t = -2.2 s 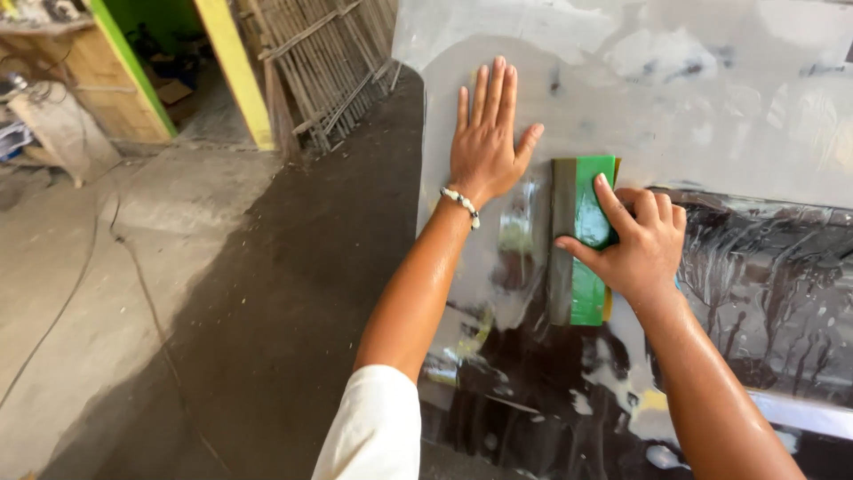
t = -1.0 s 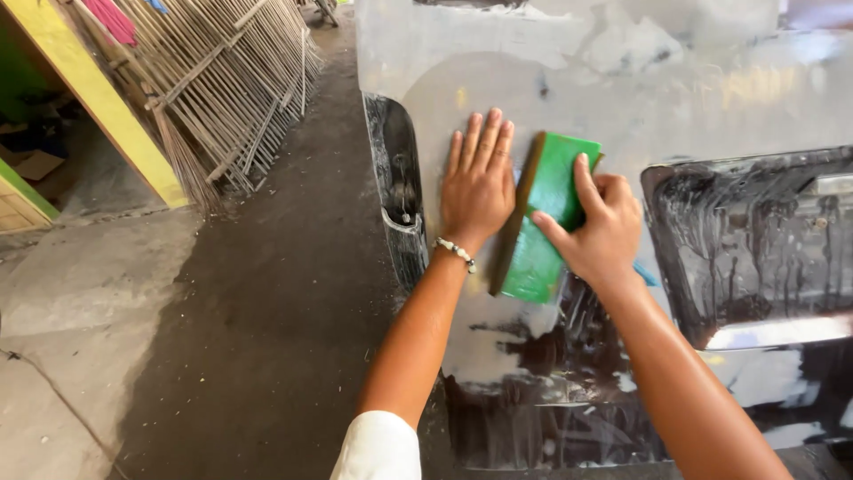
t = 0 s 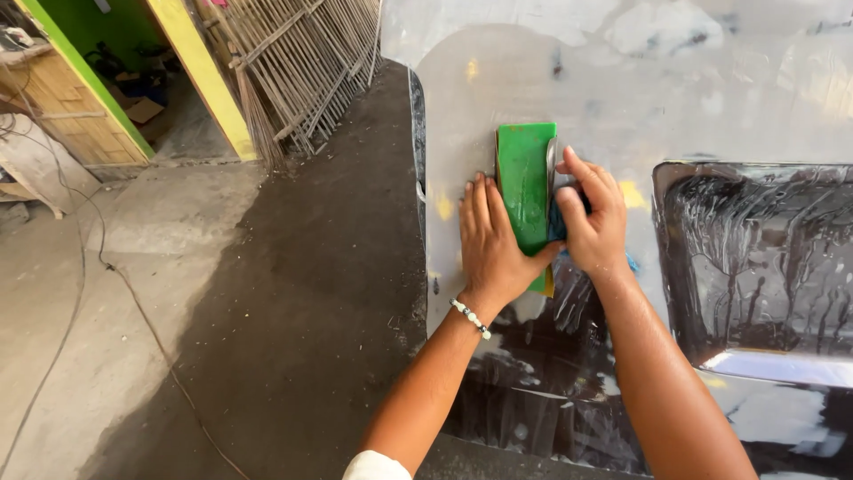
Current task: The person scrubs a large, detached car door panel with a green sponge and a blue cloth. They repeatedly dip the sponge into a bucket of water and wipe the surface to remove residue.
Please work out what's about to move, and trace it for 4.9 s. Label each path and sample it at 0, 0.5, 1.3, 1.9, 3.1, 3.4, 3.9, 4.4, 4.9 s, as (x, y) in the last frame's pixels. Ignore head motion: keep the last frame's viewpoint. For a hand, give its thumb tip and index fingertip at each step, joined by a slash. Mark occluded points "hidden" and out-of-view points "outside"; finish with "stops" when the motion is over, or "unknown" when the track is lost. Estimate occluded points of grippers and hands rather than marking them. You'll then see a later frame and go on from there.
green sanding sponge with yellow-backed sandpaper: (525, 203) (521, 176) (494, 179) (480, 173) (468, 166) (465, 164) (465, 164) (480, 180) (528, 171)
blue cloth: (565, 227) (541, 221) (537, 276) (504, 291) (483, 296) (485, 297) (494, 315) (472, 337) (427, 235)
left hand: (559, 246)/(488, 180) (525, 228)/(495, 157) (520, 236)/(514, 182) (497, 243)/(515, 215) (485, 247)/(502, 234) (485, 246)/(496, 237) (505, 255)/(519, 233) (463, 293)/(473, 272) (412, 192)/(405, 180)
right hand: (561, 194)/(564, 154) (535, 190)/(554, 150) (534, 152)/(535, 146) (532, 134)/(533, 134) (516, 124)/(519, 120) (514, 124)/(517, 117) (421, 157)/(487, 124) (454, 178)/(481, 109) (496, 174)/(494, 128)

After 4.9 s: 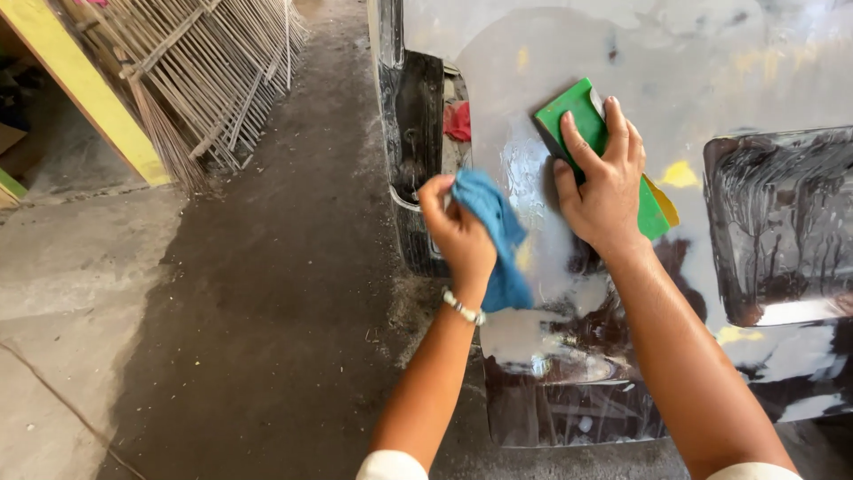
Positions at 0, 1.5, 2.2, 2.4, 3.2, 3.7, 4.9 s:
green sanding sponge with yellow-backed sandpaper: (604, 163) (551, 180) (546, 68) (536, 180) (511, 83) (541, 112) (629, 44)
blue cloth: (494, 237) (507, 269) (506, 275) (512, 280) (498, 282) (496, 297) (515, 164)
left hand: (471, 194)/(462, 183) (507, 237)/(486, 202) (499, 248)/(475, 212) (498, 244)/(475, 207) (487, 249)/(466, 213) (512, 276)/(500, 239) (515, 146)/(505, 88)
right hand: (564, 168)/(565, 122) (506, 152)/(513, 112) (491, 69)/(496, 19) (484, 151)/(487, 107) (460, 75)/(462, 24) (491, 93)/(495, 46) (571, 32)/outside

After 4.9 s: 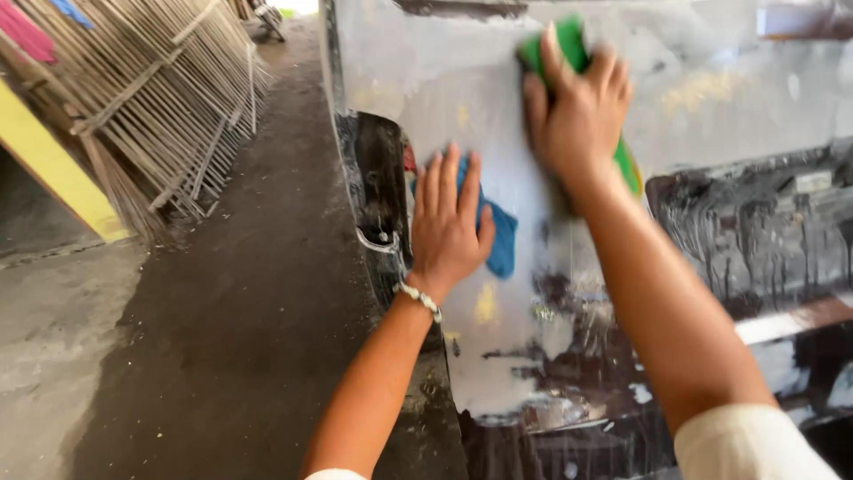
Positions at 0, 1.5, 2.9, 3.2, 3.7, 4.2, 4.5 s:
green sanding sponge with yellow-backed sandpaper: (582, 113) (561, 201) (509, 166) (512, 98) (526, 133) (540, 145) (544, 87)
blue cloth: (488, 224) (475, 196) (465, 205) (468, 205) (476, 213) (480, 226) (471, 208)
left hand: (487, 206)/(472, 154) (460, 174)/(465, 137) (454, 170)/(441, 126) (452, 173)/(447, 132) (465, 177)/(459, 136) (475, 190)/(460, 142) (490, 204)/(453, 132)
right hand: (529, 103)/(540, 55) (520, 173)/(534, 130) (464, 128)/(468, 81) (466, 68)/(478, 15) (490, 90)/(502, 37) (494, 106)/(504, 57) (503, 56)/(513, 1)

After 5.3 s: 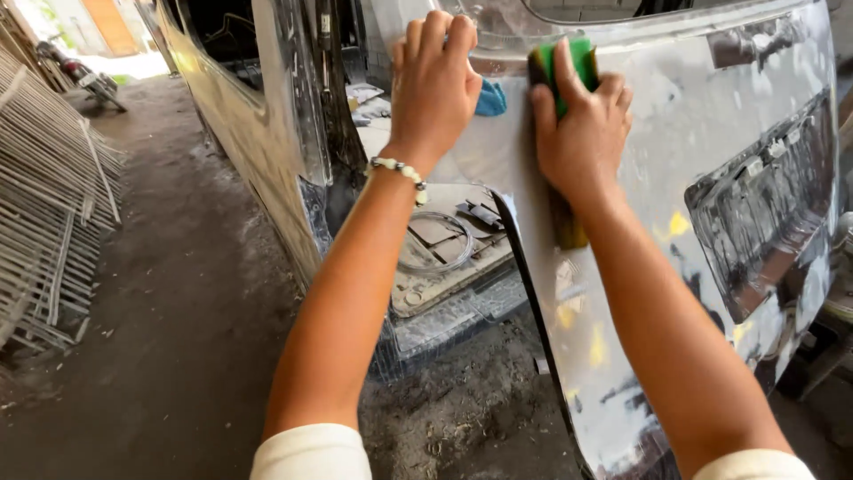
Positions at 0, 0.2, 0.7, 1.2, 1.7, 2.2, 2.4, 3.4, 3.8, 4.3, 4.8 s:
green sanding sponge with yellow-backed sandpaper: (566, 140) (563, 150) (542, 92) (496, 106) (471, 171) (492, 163) (545, 119) (539, 159) (527, 135) (570, 130) (619, 165)
blue cloth: (486, 97) (493, 103) (458, 81) (419, 83) (408, 81) (431, 118) (440, 129) (459, 129) (464, 121) (465, 122) (488, 140)
left hand: (461, 64)/(468, 40) (462, 78)/(461, 62) (437, 69)/(440, 32) (401, 71)/(394, 32) (388, 73)/(384, 36) (413, 91)/(414, 58) (433, 99)/(434, 78) (451, 99)/(458, 55) (450, 96)/(459, 40) (453, 100)/(462, 27) (479, 114)/(493, 82)
right hand: (533, 100)/(552, 50) (509, 115)/(525, 62) (508, 60)/(521, 9) (464, 62)/(477, 13) (435, 122)/(447, 70) (467, 114)/(478, 64) (519, 61)/(544, 20) (519, 99)/(543, 51) (497, 82)/(513, 35) (529, 84)/(546, 44) (583, 107)/(609, 67)

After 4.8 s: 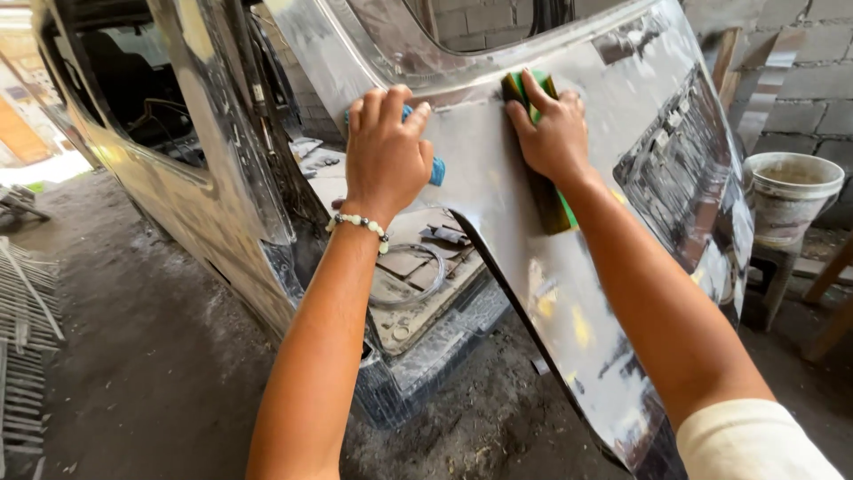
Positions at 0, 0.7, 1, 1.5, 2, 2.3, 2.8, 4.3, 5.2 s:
green sanding sponge with yellow-backed sandpaper: (544, 152) (547, 169) (547, 169) (492, 96) (496, 58) (486, 69) (513, 57) (496, 70) (499, 61)
blue cloth: (431, 157) (451, 150) (437, 150) (433, 143) (416, 142) (418, 148) (423, 147) (424, 146) (410, 142)
left hand: (417, 137)/(421, 108) (448, 130)/(453, 106) (427, 134)/(433, 112) (413, 126)/(411, 114) (405, 126)/(405, 113) (406, 133)/(409, 121) (411, 131)/(412, 119) (410, 138)/(410, 103) (405, 135)/(400, 97)
right hand: (500, 112)/(509, 75) (516, 131)/(528, 92) (515, 132)/(522, 91) (446, 109)/(430, 65) (453, 96)/(427, 57) (446, 101)/(421, 67) (464, 100)/(438, 65) (464, 108)/(438, 76) (455, 111)/(429, 80)

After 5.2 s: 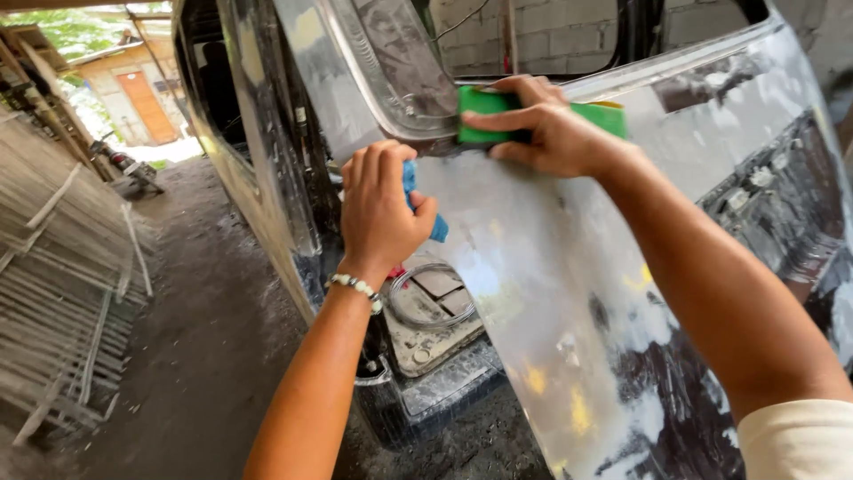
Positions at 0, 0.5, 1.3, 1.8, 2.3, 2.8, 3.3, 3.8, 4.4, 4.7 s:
green sanding sponge with yellow-backed sandpaper: (541, 123) (552, 132) (574, 135) (564, 144) (594, 181) (584, 214) (587, 212) (577, 208) (463, 236) (446, 245)
blue cloth: (420, 203) (427, 205) (436, 205) (435, 206) (450, 225) (491, 226) (495, 226) (443, 211) (389, 192) (372, 190)
left hand: (418, 194)/(412, 156) (419, 195)/(414, 157) (426, 197)/(421, 159) (425, 196)/(422, 161) (437, 202)/(445, 167) (489, 199)/(498, 156) (490, 194)/(495, 149) (444, 196)/(455, 158) (386, 189)/(378, 158) (370, 186)/(359, 165)
right hand: (484, 170)/(457, 137) (489, 155)/(470, 114) (492, 136)/(485, 97) (494, 139)/(492, 100) (544, 138)/(557, 101) (546, 166)/(561, 127) (547, 165)/(564, 126) (538, 169)/(559, 127) (428, 198)/(430, 158) (418, 207)/(423, 165)

